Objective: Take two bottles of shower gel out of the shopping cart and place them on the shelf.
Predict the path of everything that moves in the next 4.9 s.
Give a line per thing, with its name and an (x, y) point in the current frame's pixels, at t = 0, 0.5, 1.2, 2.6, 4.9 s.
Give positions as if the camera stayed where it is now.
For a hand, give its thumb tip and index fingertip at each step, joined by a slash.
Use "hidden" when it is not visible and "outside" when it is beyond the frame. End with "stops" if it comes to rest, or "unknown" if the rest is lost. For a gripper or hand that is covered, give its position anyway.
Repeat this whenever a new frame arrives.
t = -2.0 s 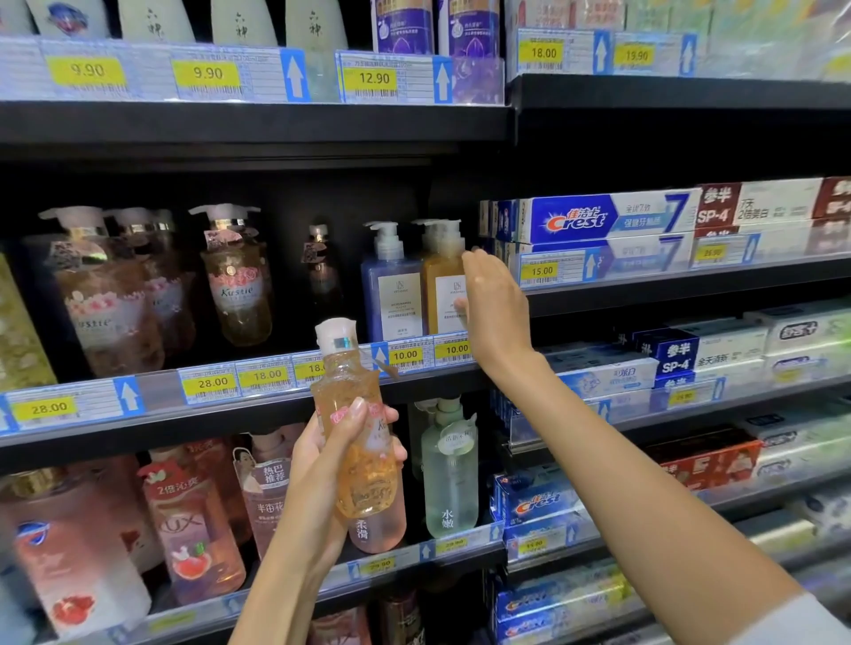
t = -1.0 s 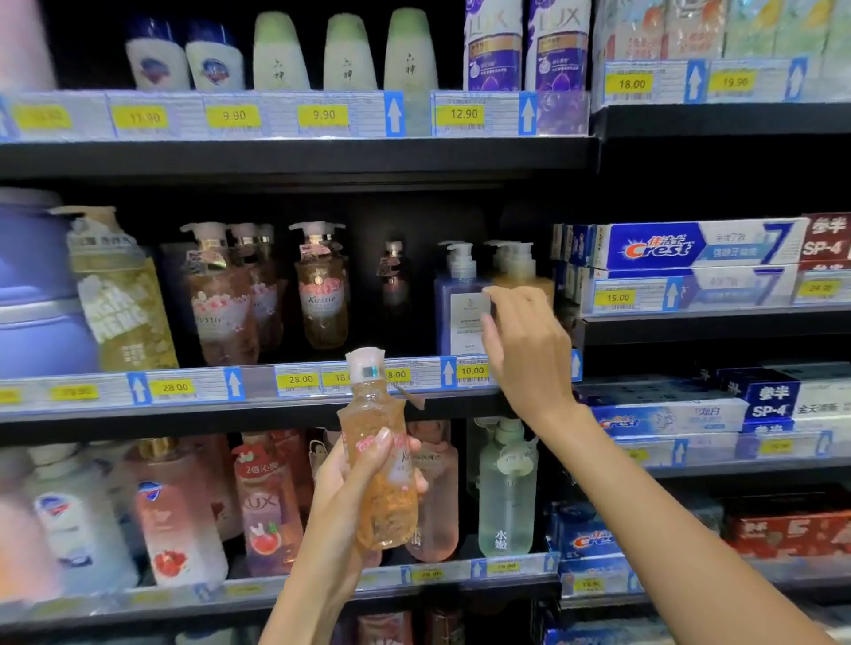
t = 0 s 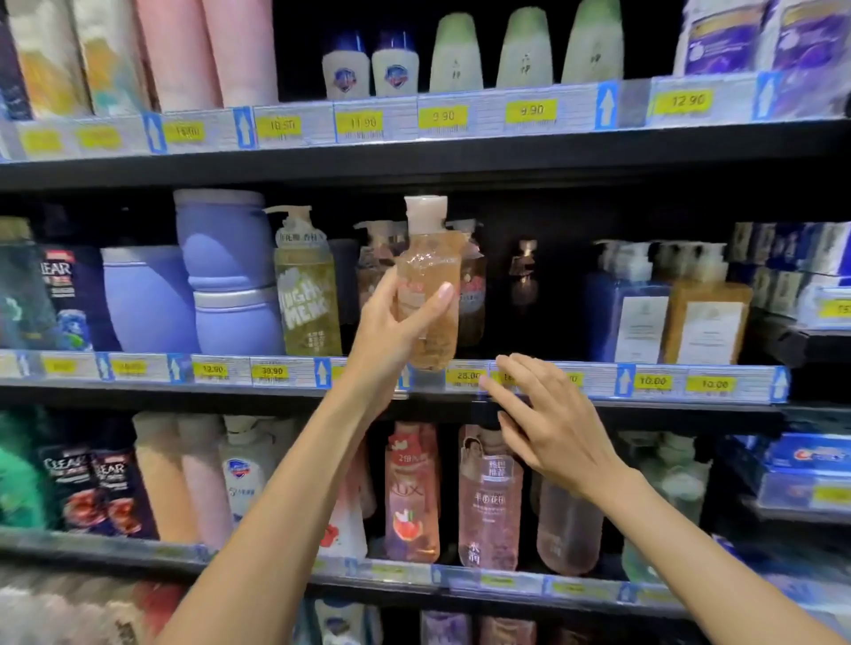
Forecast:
small amber shower gel bottle: (429, 293) (530, 312) (535, 304) (554, 297) (554, 297)
left hand: (452, 290)/(442, 271) (542, 323)/(520, 327) (545, 316)/(533, 307) outside outside
right hand: (504, 404)/(494, 374) (586, 400)/(568, 368) (585, 403)/(582, 365) outside outside

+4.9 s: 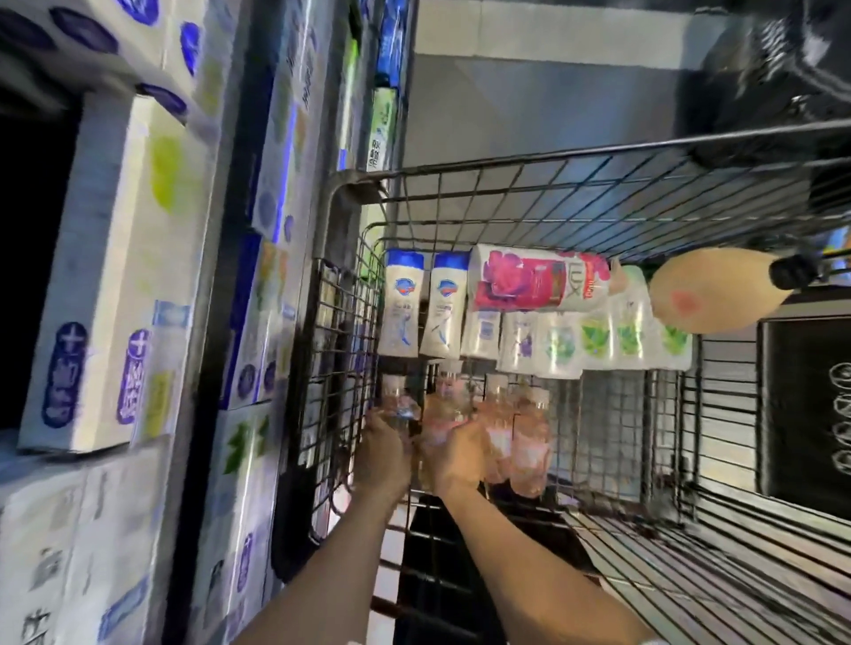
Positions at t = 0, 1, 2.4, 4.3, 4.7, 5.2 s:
small amber shower gel bottle with tag: (394, 423) (422, 385) hidden hidden hidden hidden
large amber floral pump bottle: (448, 419) (575, 363) hidden hidden hidden hidden
left hand: (397, 423)/(376, 414) (500, 390)/(492, 346) unknown
right hand: (450, 439)/(464, 428) (547, 402)/(512, 323) unknown

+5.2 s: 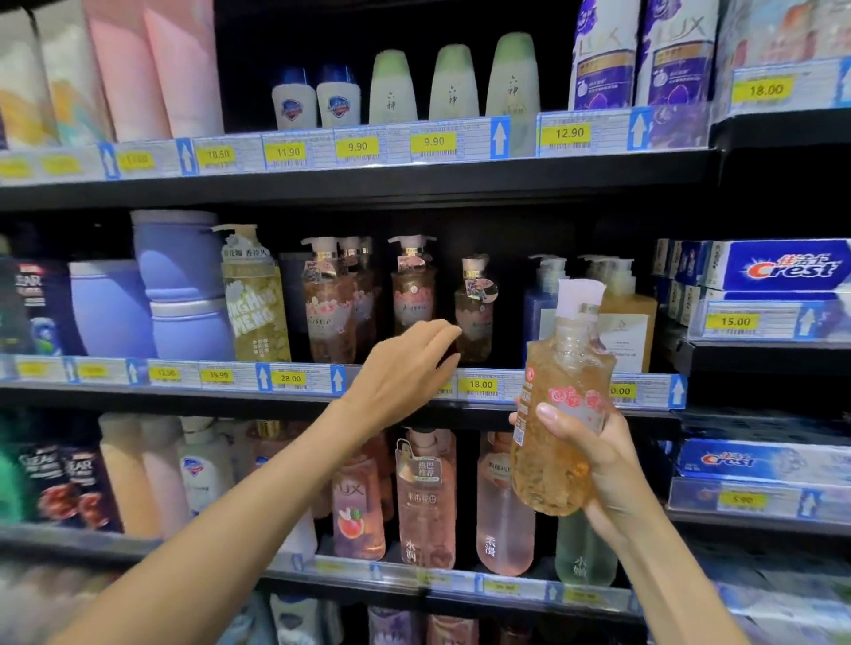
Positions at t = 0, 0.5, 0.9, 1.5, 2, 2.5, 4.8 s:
large amber floral pump bottle: (561, 415) (433, 348) (402, 309) (361, 313) (364, 314) (370, 314) hidden
left hand: (457, 350)/(454, 329) (337, 404)/(359, 386) (335, 401)/(352, 385) (338, 406)/(351, 387) (340, 409)/(353, 389) (341, 407)/(355, 389) outside
right hand: (538, 424)/(539, 373) (431, 355)/(456, 325) (393, 304)/(433, 284) (366, 331)/(387, 321) (378, 336)/(401, 311) (380, 336)/(403, 327) unknown

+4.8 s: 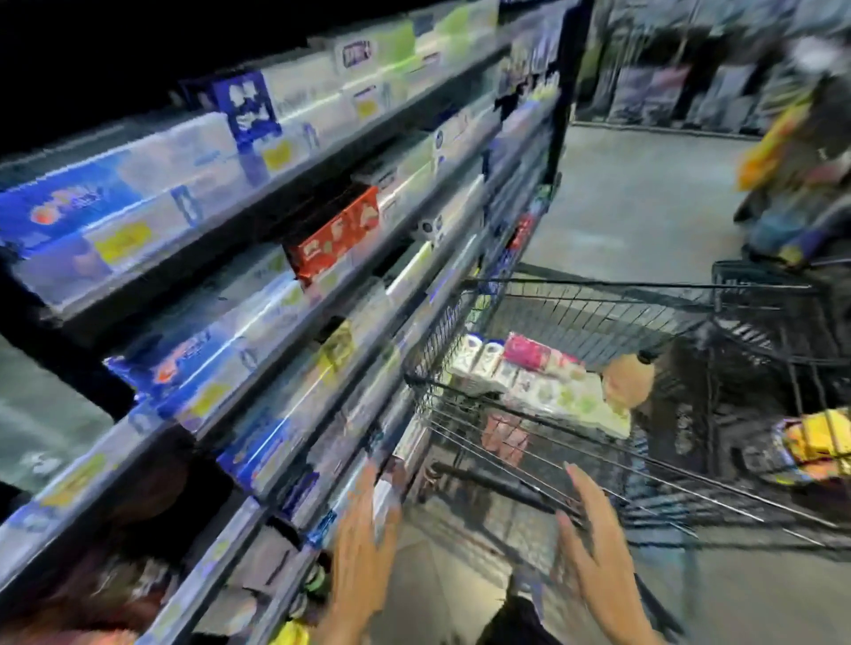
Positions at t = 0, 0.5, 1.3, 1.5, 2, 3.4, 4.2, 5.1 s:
small pink shower gel bottle: (496, 431) (496, 431) (496, 431) (498, 433) (501, 416) (131, 453) hidden hidden
small pink shower gel bottle with tag: (515, 440) (515, 440) (515, 440) (516, 442) (528, 424) (273, 353) hidden hidden
left hand: (391, 509)/(366, 467) (527, 376)/(515, 356) (504, 399)/(489, 396) (511, 418)/(498, 421) (509, 414)/(504, 412) (144, 403)/(153, 410) unknown
right hand: (556, 512)/(564, 466) (599, 392)/(600, 371) (534, 397)/(542, 406) (515, 428)/(528, 435) (517, 420)/(522, 417) (267, 412)/(242, 393) unknown

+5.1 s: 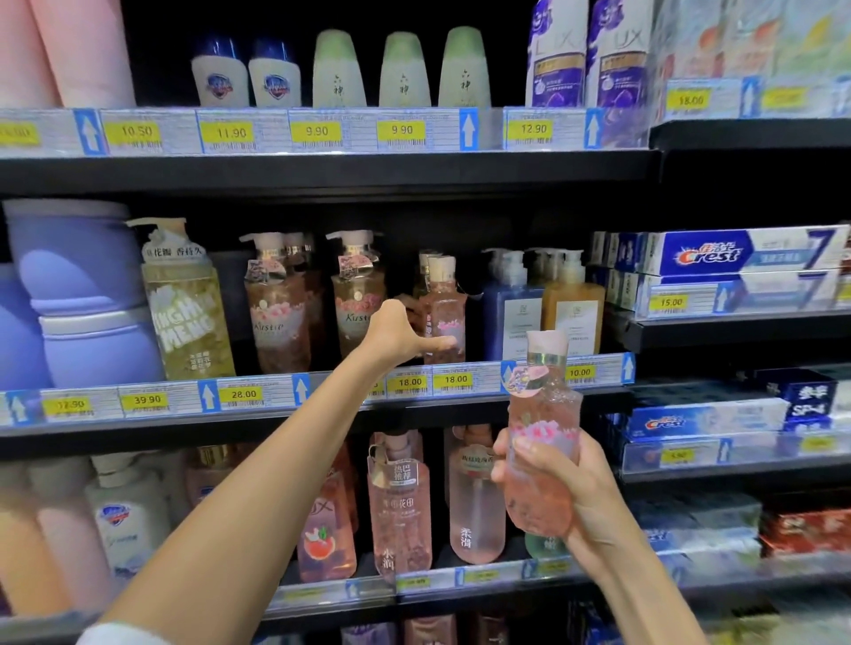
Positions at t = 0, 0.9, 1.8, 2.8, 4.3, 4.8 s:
small pink shower gel bottle: (443, 319) (438, 314) (419, 311) (419, 311) (419, 311) hidden
small pink shower gel bottle with tag: (543, 446) (547, 461) (483, 273) (446, 318) stops
left hand: (454, 341)/(415, 328) (436, 338)/(406, 319) (417, 401)/(426, 386) (417, 405)/(428, 382) (401, 419)/(412, 394) unknown
right hand: (516, 457)/(505, 431) (519, 473)/(504, 453) (451, 292)/(480, 250) (427, 351)/(451, 321) (485, 367)/(497, 343) unknown

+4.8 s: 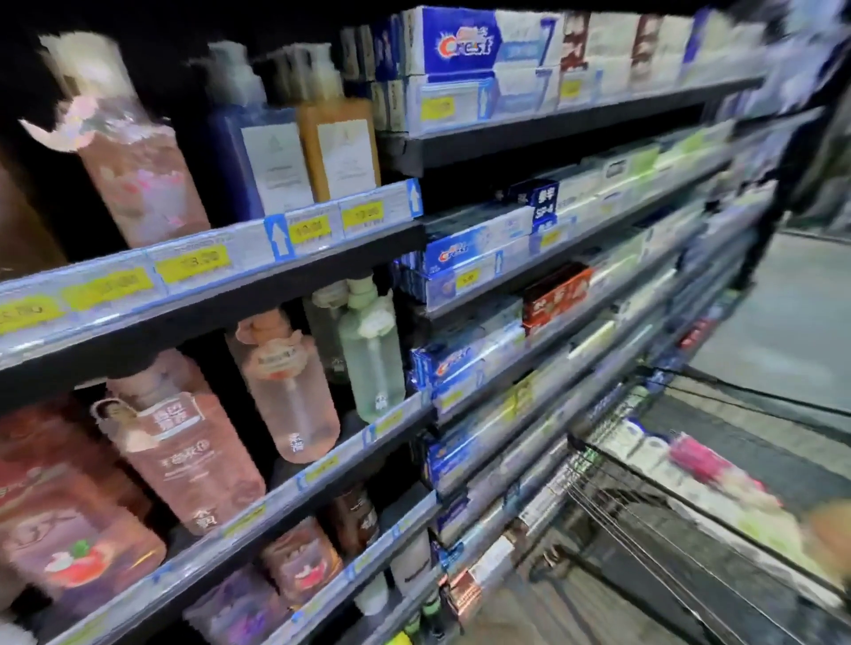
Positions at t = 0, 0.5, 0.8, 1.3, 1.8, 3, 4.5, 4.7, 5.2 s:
pink and white Lux bottle: (715, 469) (715, 469) (715, 469) (715, 469) (715, 469) (753, 502) (765, 448) (769, 429) (733, 378)
peach teardrop pump bottle: (830, 539) (830, 539) (830, 539) (830, 539) (830, 539) outside outside outside (823, 384)

